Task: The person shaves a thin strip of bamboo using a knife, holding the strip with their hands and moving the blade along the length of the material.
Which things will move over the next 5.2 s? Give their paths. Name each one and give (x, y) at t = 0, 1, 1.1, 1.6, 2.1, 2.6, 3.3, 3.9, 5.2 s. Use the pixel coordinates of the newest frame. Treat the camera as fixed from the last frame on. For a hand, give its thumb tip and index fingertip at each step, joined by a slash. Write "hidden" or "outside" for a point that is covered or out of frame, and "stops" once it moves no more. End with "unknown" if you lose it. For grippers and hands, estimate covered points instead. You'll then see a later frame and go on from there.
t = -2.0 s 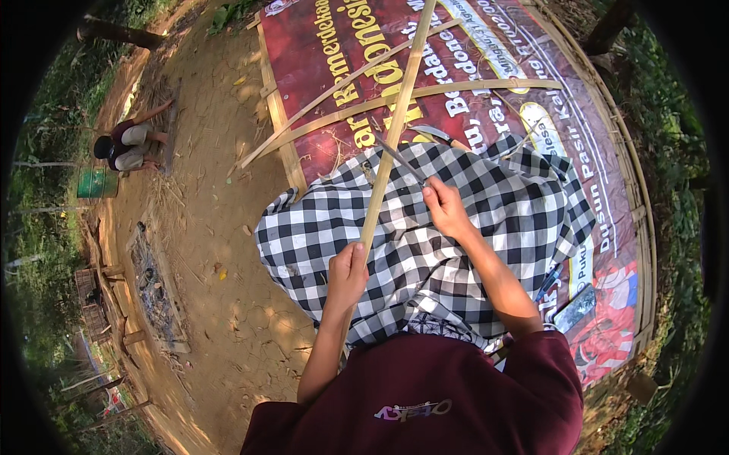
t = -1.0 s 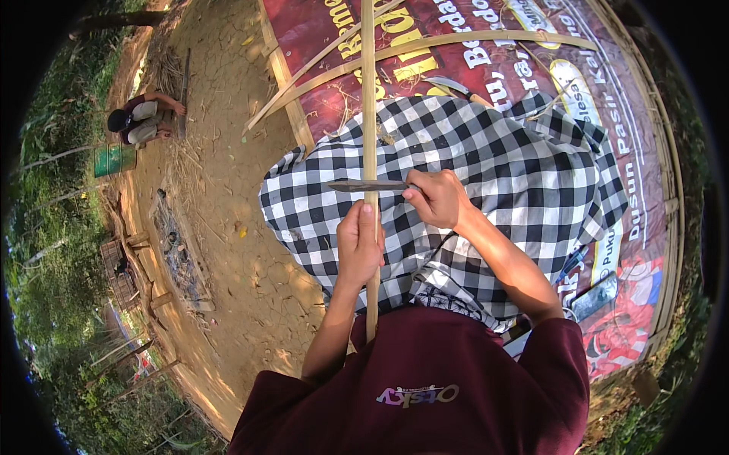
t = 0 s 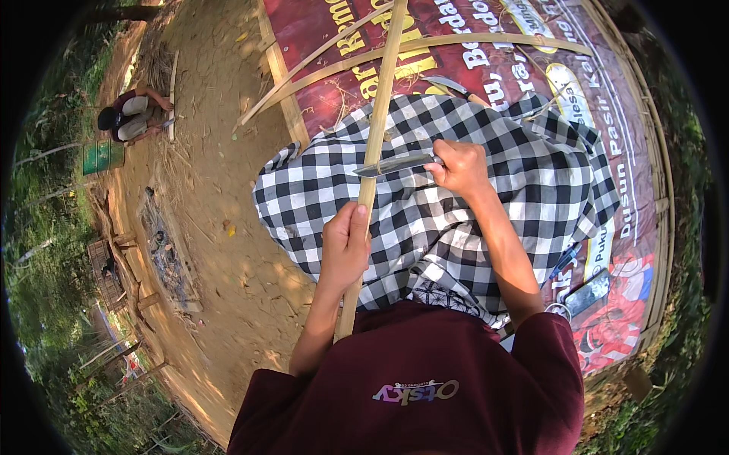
long bamboo strip: (374, 148) (359, 104) (363, 107) (395, 132) (333, 145) (382, 160) (392, 181) (407, 170) (381, 156)
knife with wooden handle: (421, 160) (388, 156) (381, 158) (430, 101) (437, 108) (424, 209) (494, 86) (461, 95) (382, 236)
left hand: (361, 205)/(371, 228) (343, 160)/(356, 181) (346, 160)/(358, 182) (372, 195)/(380, 216) (324, 201)/(333, 220) (379, 213)/(371, 223) (356, 272)/(354, 287) (359, 276)/(359, 285) (373, 224)/(362, 241)
right hand: (418, 164)/(445, 158) (393, 171)/(403, 175) (392, 171)/(405, 170) (438, 106)/(444, 118) (440, 120)/(446, 126) (427, 229)/(434, 226) (497, 93)/(503, 101) (450, 116)/(458, 114) (589, 299)/(601, 313)

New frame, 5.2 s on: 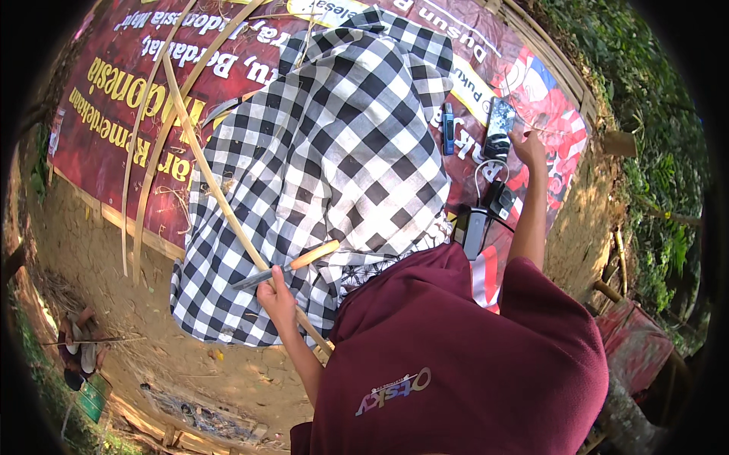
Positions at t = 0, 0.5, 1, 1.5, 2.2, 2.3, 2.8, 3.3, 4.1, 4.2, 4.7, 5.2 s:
long bamboo strip: (227, 213) (223, 206) (223, 204) (221, 206) (221, 201) stops
right hand: (506, 133)/(528, 132) (495, 146)/(509, 142) (492, 152)/(508, 143) (502, 146)/(508, 140) (504, 145)/(509, 138) (503, 144)/(508, 138) (502, 147)/(507, 139) (501, 148)/(507, 139) (514, 135)/(514, 124) (512, 139)/(513, 126) (500, 141)/(503, 120) (498, 136)/(499, 114)

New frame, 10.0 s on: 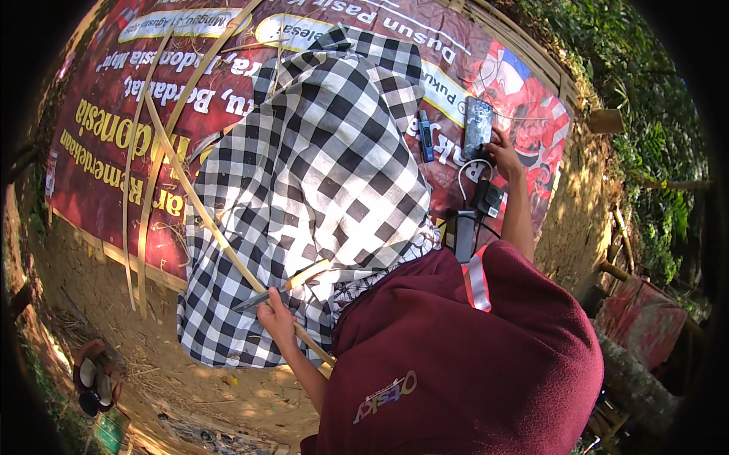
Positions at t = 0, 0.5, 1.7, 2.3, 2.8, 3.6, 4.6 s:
right hand: (484, 146)/(488, 126) (485, 144)/(488, 126) (482, 145)/(486, 128) (489, 134)/(487, 131) (491, 131)/(489, 136) (487, 135)/(490, 136) (477, 115)/(478, 130)

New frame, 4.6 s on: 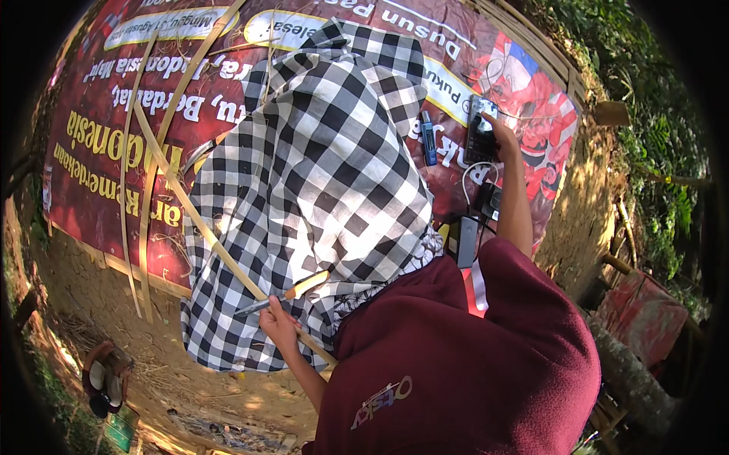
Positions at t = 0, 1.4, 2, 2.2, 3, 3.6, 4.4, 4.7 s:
right hand: (482, 113)/(483, 127) (478, 156)/(489, 126) (478, 151)/(491, 124) (478, 155)/(488, 127) (476, 156)/(487, 120) (476, 159)/(489, 122) (477, 161)/(490, 120) (474, 155)/(490, 118)

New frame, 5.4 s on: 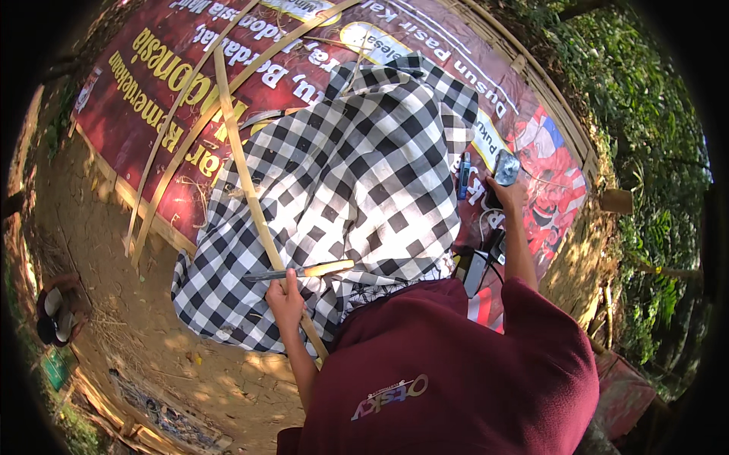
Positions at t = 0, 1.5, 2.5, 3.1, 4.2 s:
long bamboo strip: (253, 205) (252, 244) (251, 257) (245, 250) (257, 251)
knife with wooden handle: (300, 272) (277, 294) (289, 295) (299, 262) (291, 301)
smartphone: (502, 176) (490, 191) stops
left hand: (291, 269)/(294, 287) (271, 296)/(290, 302) (270, 302)/(291, 307) (263, 298)/(288, 305) (281, 307)/(301, 309)
right hand: (489, 180)/(518, 182) (297, 295)/(303, 279) (299, 300)/(311, 283) (304, 273)/(323, 244) (301, 298)/(312, 277)

